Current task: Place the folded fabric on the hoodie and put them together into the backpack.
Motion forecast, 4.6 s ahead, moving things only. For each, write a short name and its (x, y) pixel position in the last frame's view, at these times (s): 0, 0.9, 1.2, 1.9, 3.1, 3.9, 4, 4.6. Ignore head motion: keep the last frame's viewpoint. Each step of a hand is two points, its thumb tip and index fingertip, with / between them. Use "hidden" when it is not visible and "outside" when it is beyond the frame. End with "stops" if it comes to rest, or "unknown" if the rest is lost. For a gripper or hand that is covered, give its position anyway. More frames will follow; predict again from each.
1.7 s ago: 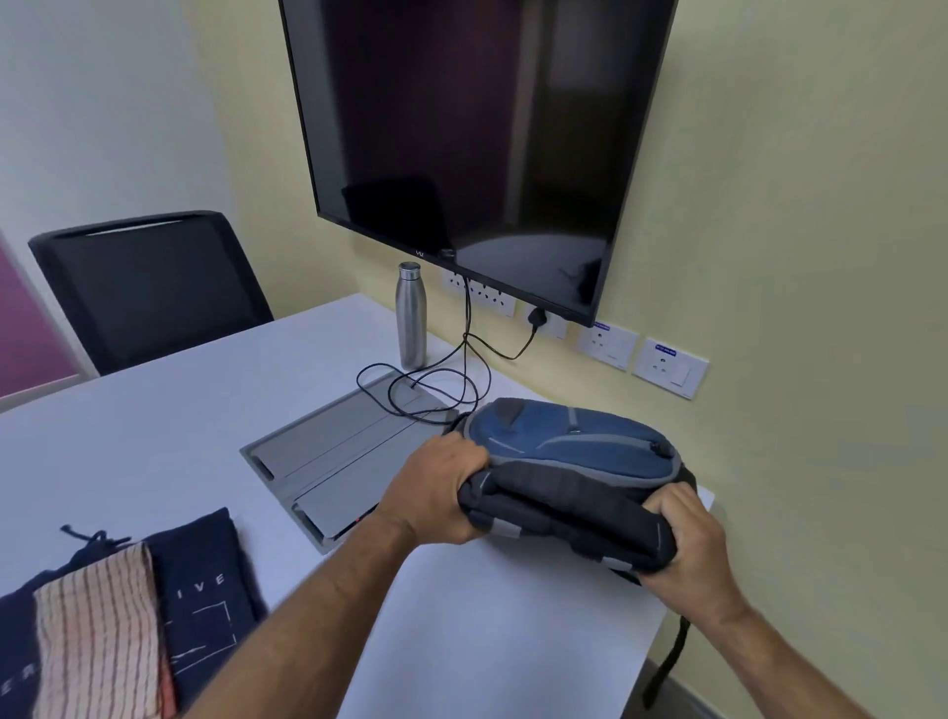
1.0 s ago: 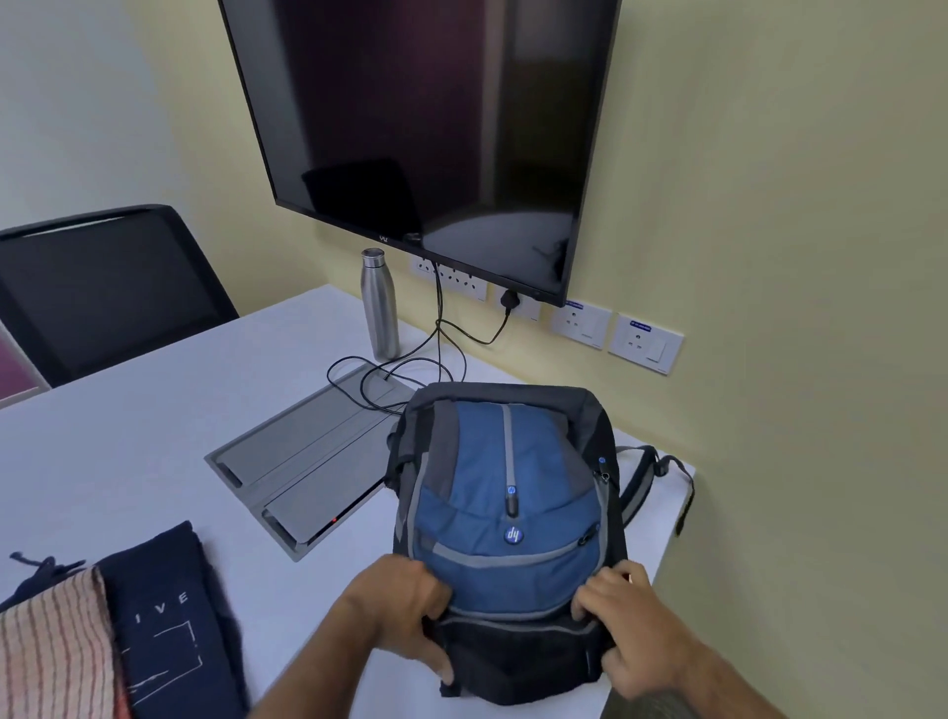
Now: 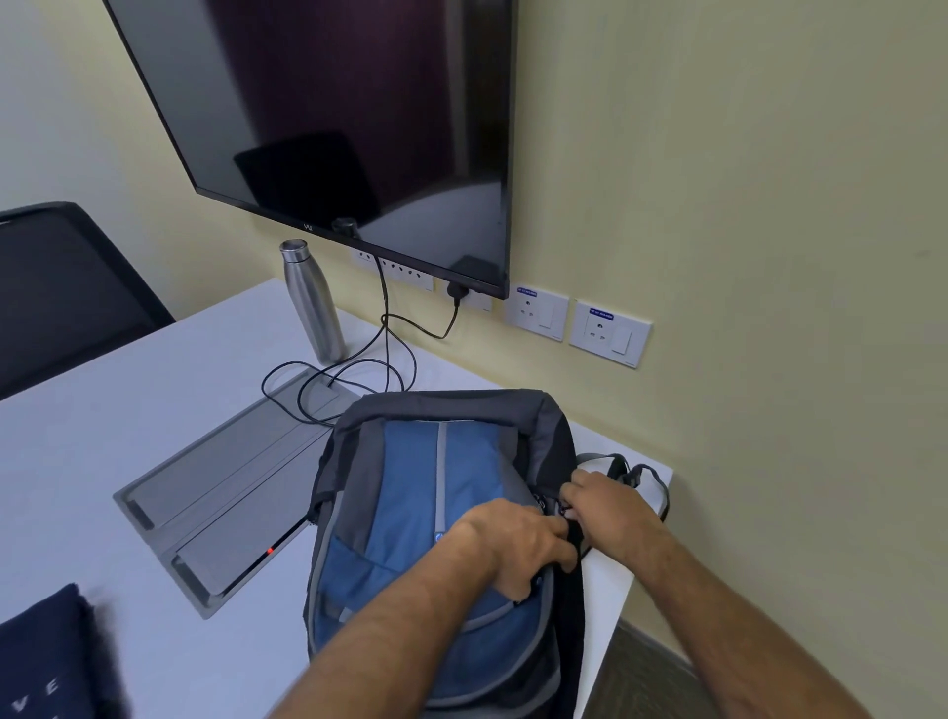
blue and black backpack: (444, 556) (435, 586) (434, 600) (430, 624) (417, 633) (422, 620) (420, 624) (422, 639)
left hand: (527, 577)/(567, 561) (518, 572)/(536, 568) (512, 568)/(534, 565) (508, 709)/(475, 662) outside outside outside outside
right hand: (576, 509)/(570, 501) (572, 631)/(581, 631) (581, 652)/(590, 656) (572, 715)/outside outside outside outside outside

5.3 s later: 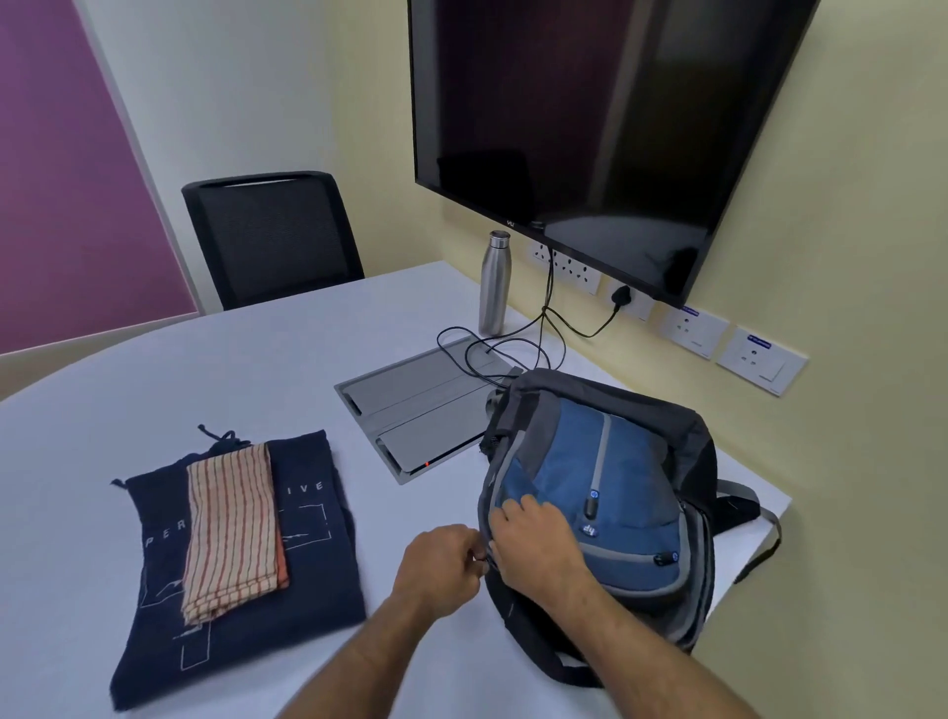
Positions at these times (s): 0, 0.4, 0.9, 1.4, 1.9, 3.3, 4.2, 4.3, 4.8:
blue and black backpack: (600, 516) (603, 519) (604, 508) (601, 505) (595, 509) (546, 451) stops
folded navy hoodie: (240, 560) (240, 560) (240, 560) (240, 560) (240, 560) (288, 570) (297, 571) (291, 570) (286, 563)
folded red-striped fabric: (233, 529) (233, 529) (233, 529) (233, 529) (233, 529) (252, 528) (264, 524) (263, 519) (254, 524)
left hand: (480, 554)/(482, 553) (479, 545)/(482, 546) (474, 484)/(479, 486) (483, 449)/(486, 448) (489, 441)/(487, 435) (275, 506)/(241, 480) (214, 568)/(277, 490) (221, 545)/(279, 487) (241, 519)/(251, 514)
right hand: (513, 577)/(517, 548) (509, 502)/(513, 506) (530, 520)/(539, 499) (530, 500)/(545, 487) (529, 497)/(546, 493) (259, 472)/(279, 443) (299, 504)/(325, 504) (294, 518)/(320, 524) (199, 610)/(233, 614)

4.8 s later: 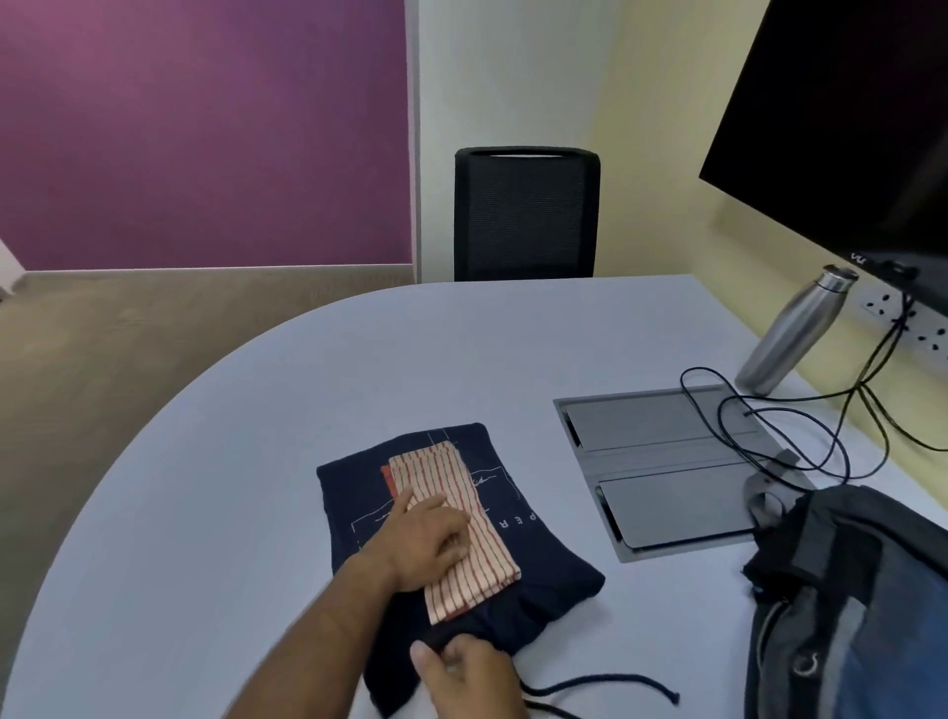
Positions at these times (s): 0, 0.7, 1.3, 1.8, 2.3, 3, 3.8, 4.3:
blue and black backpack: (856, 608) (856, 608) (856, 608) (856, 608) (856, 608) (856, 608) (856, 608) outside
folded navy hoodie: (447, 551) (446, 558) (448, 557) (446, 538) (449, 531) (477, 523) (824, 585) outside
folded red-striped fabric: (450, 528) (444, 526) (446, 525) (444, 501) (444, 498) (475, 483) outside outside
left hand: (461, 546)/(470, 541) (454, 546)/(458, 488) (455, 549)/(453, 496) (365, 642)/(383, 540) (423, 615)/(432, 561) (425, 611)/(408, 497) (682, 696)/(644, 573) outside
right hand: (417, 655)/(442, 669) (478, 658)/(448, 560) (460, 615)/(445, 591) (464, 602)/(433, 548) (443, 666)/(444, 540) (497, 600)/(473, 535) outside unknown

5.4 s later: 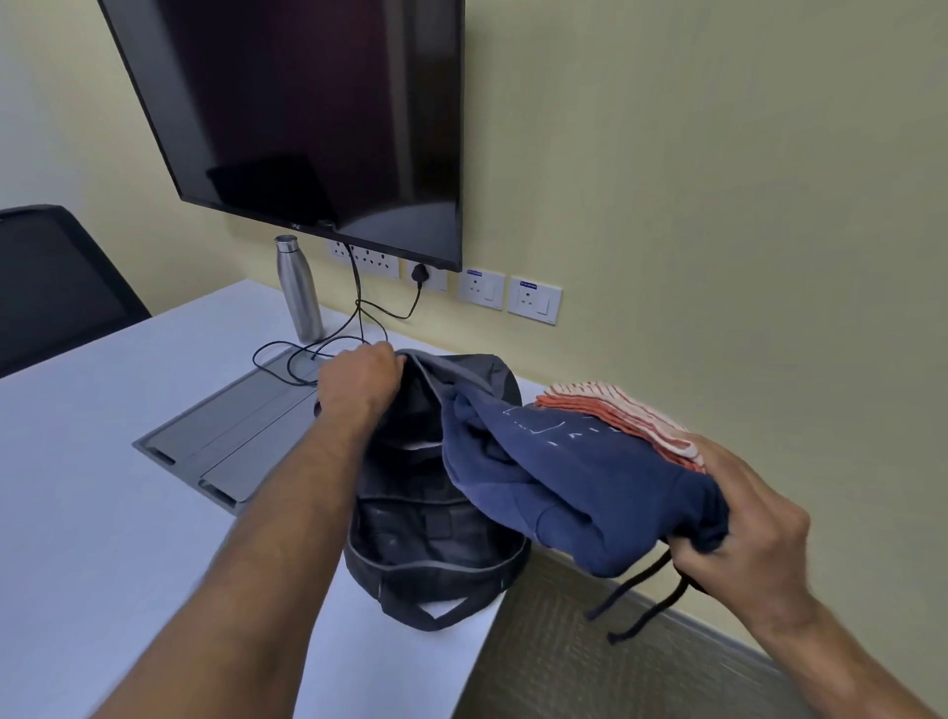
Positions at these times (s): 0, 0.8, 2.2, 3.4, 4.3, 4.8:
blue and black backpack: (432, 489) (436, 423) (433, 460) (428, 467) (434, 475) (436, 477)
folded navy hoodie: (578, 477) (468, 511) (447, 520) (440, 489) (426, 490) (430, 493)
folded red-striped fabric: (622, 418) (482, 457) (436, 463) (429, 444) (421, 439) (415, 432)
left hand: (398, 345)/(378, 354) (403, 294)/(381, 309) (412, 317)/(385, 330) (387, 327)/(360, 339) (386, 337)/(358, 347) (397, 341)/(373, 354)
right hand: (689, 512)/(686, 436) (510, 592)/(488, 517) (460, 585)/(435, 520) (414, 548)/(387, 492) (478, 457)/(505, 445) (476, 464)/(486, 465)

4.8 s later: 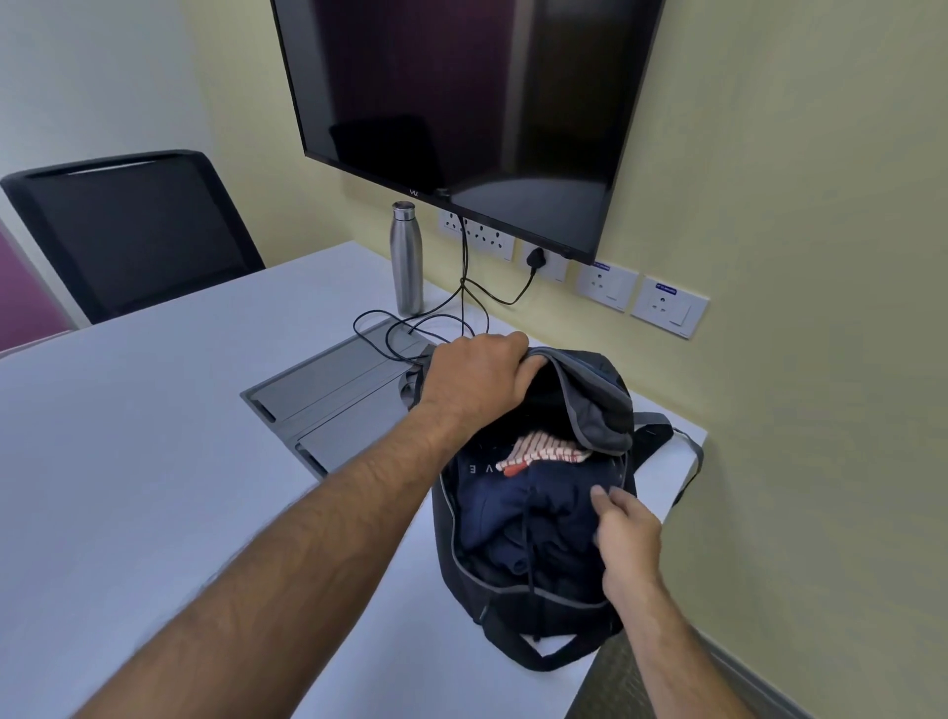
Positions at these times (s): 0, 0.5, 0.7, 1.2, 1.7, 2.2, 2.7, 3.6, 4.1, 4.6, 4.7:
folded navy hoodie: (536, 519) (537, 523) (539, 526) (540, 522) (542, 522) (542, 522) (542, 522) (594, 541) hidden hidden hidden
left hand: (541, 350)/(507, 359) (537, 351)/(503, 358) (537, 351)/(503, 358) (535, 351)/(500, 358) (530, 355)/(497, 360) (530, 357)/(498, 362) (532, 371)/(501, 381) (547, 490)/(523, 488) (552, 554)/(542, 538) (486, 509)/(480, 514) (437, 483)/(439, 485)
right hand: (592, 496)/(600, 497) (604, 547)/(616, 562) (515, 594)/(547, 604) (566, 572)/(559, 546) (638, 626)/(625, 598) (628, 562)/(648, 580) (670, 574)/(667, 595) (504, 587)/(528, 521) (596, 578)/(615, 613) (502, 504)/(515, 442) (502, 515)/(516, 451)

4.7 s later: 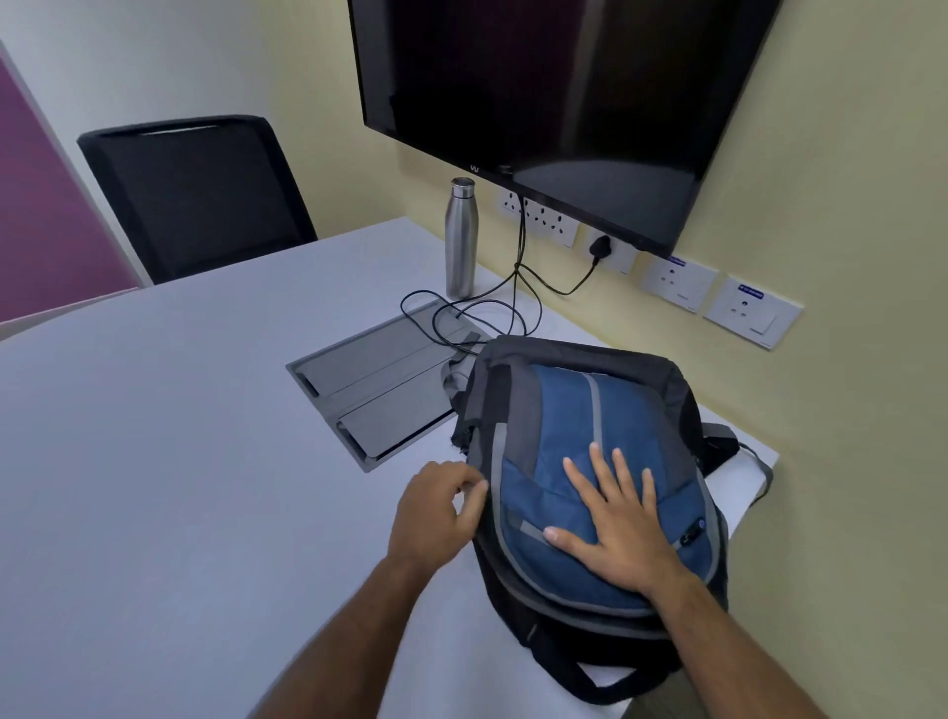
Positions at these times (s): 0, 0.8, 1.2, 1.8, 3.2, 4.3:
left hand: (482, 484)/(483, 487) (470, 443)/(469, 437) (466, 460)/(465, 436) (437, 479)/(449, 465) (482, 597)/(489, 601) (580, 638)/(564, 632)

